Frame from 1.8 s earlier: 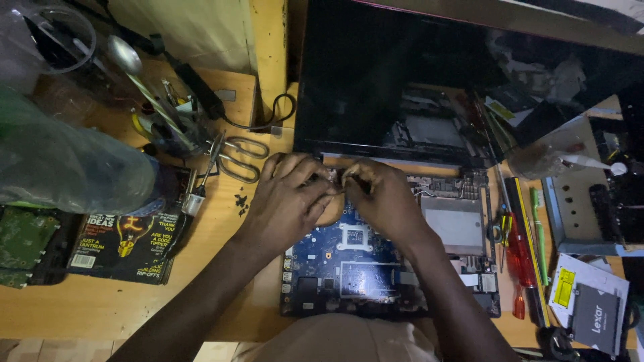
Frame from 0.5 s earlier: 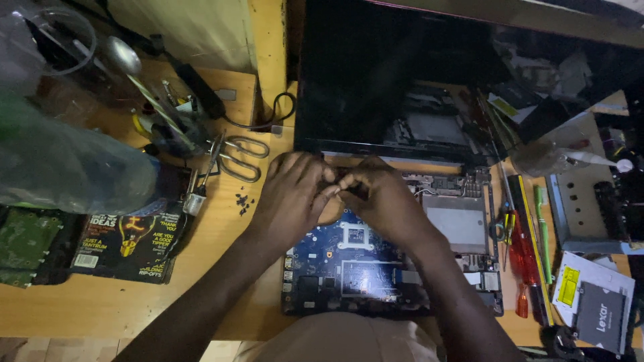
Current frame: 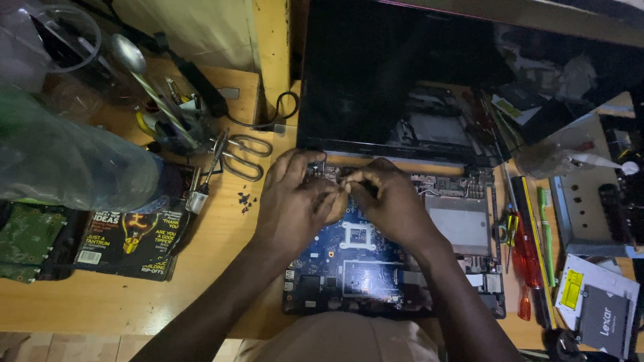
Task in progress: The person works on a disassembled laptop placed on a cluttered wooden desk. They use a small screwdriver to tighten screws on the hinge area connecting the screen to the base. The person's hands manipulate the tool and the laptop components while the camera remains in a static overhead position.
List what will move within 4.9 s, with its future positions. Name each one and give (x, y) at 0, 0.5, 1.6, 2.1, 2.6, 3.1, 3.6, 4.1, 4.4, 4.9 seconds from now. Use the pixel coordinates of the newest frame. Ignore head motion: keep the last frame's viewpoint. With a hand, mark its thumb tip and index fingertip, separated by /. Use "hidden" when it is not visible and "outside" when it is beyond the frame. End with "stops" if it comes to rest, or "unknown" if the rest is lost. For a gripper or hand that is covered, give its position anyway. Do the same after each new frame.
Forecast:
thin black laptop cable: (340, 184) (337, 184) (329, 177) (329, 174) (325, 177) (323, 174) (322, 175) (321, 178) (321, 178) (321, 173)
left hand: (333, 195)/(331, 189) (337, 212)/(338, 203) (315, 191)/(313, 171) (318, 192)/(312, 167) (318, 193)/(308, 173) (308, 178)/(305, 160) (304, 166)/(306, 162) (314, 165)/(307, 160) (308, 164)/(307, 160) (309, 160)/(306, 159)
right hand: (349, 185)/(349, 184) (337, 188)/(343, 182) (333, 185)/(338, 175) (337, 179)/(339, 173) (329, 178)/(334, 172) (327, 180)/(335, 177) (326, 184)/(334, 177) (326, 186)/(336, 182) (324, 187)/(331, 181) (327, 175)/(335, 175)

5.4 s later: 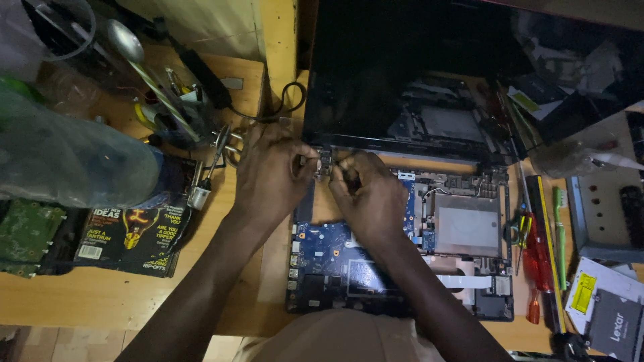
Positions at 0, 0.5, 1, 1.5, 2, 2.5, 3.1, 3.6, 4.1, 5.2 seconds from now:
thin black laptop cable: (329, 169) (326, 167) (320, 171) (321, 168) (323, 161) (331, 167) (337, 170) (338, 170) (341, 174) (350, 178)
left hand: (313, 162)/(311, 155) (318, 160)/(314, 157) (317, 164)/(314, 156) (318, 156)/(311, 151) (318, 152)/(315, 142) (317, 164)/(313, 154) (321, 180)/(323, 169) (326, 183)/(325, 165) (329, 185)/(329, 174) (341, 176)/(336, 171)
right hand: (334, 173)/(343, 170) (331, 172)/(334, 166) (322, 175)/(323, 171) (331, 187)/(328, 181) (330, 181)/(323, 170) (346, 181)/(342, 163) (348, 175)/(349, 173) (345, 173)/(348, 171) (345, 180)/(350, 180) (362, 188)/(361, 183)

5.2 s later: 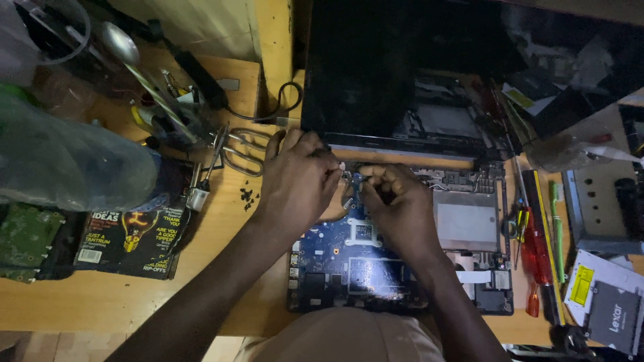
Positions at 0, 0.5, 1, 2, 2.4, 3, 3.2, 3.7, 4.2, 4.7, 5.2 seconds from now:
left hand: (338, 174)/(333, 170) (343, 167)/(330, 167) (335, 171)/(331, 169) (336, 174)/(332, 171) (337, 175)/(333, 171) (330, 178)/(332, 173) (331, 178)/(333, 174) (332, 180)/(333, 174) (329, 185)/(334, 175) (328, 192)/(338, 170) (326, 195)/(342, 177)
right hand: (359, 185)/(358, 180) (354, 184)/(354, 180) (352, 180)/(352, 179) (352, 180)/(353, 178) (344, 182)/(349, 181) (340, 180)/(348, 166) (346, 177)/(346, 163) (348, 179)/(349, 166) (345, 184)/(340, 175) (344, 183)/(343, 170) (347, 181)/(353, 173)

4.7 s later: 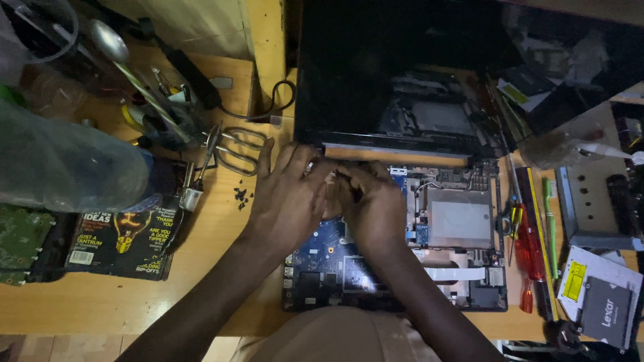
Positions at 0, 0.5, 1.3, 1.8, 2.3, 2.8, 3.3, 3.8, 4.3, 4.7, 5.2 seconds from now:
thin black laptop cable: (335, 173) (343, 172) (342, 176) (346, 177) (345, 174) (344, 177) (342, 179) (346, 181) stops
left hand: (323, 191)/(333, 169) (321, 194)/(336, 176) (331, 188)/(338, 175) (344, 178)/(337, 167) (341, 170)/(334, 161) (330, 185)/(339, 173) (325, 193)/(338, 174) (319, 197)/(336, 177) (329, 199)/(341, 168) (333, 201)/(339, 165) (322, 201)/(333, 169)
right hand: (338, 182)/(338, 169) (342, 180)/(348, 173) (339, 200)/(341, 186) (341, 217)/(341, 191) (347, 198)/(341, 182) (354, 207)/(343, 183) (352, 216)/(342, 187) (352, 214)/(342, 186) (357, 194)/(344, 174) (359, 187)/(346, 171) (356, 185)/(342, 169)

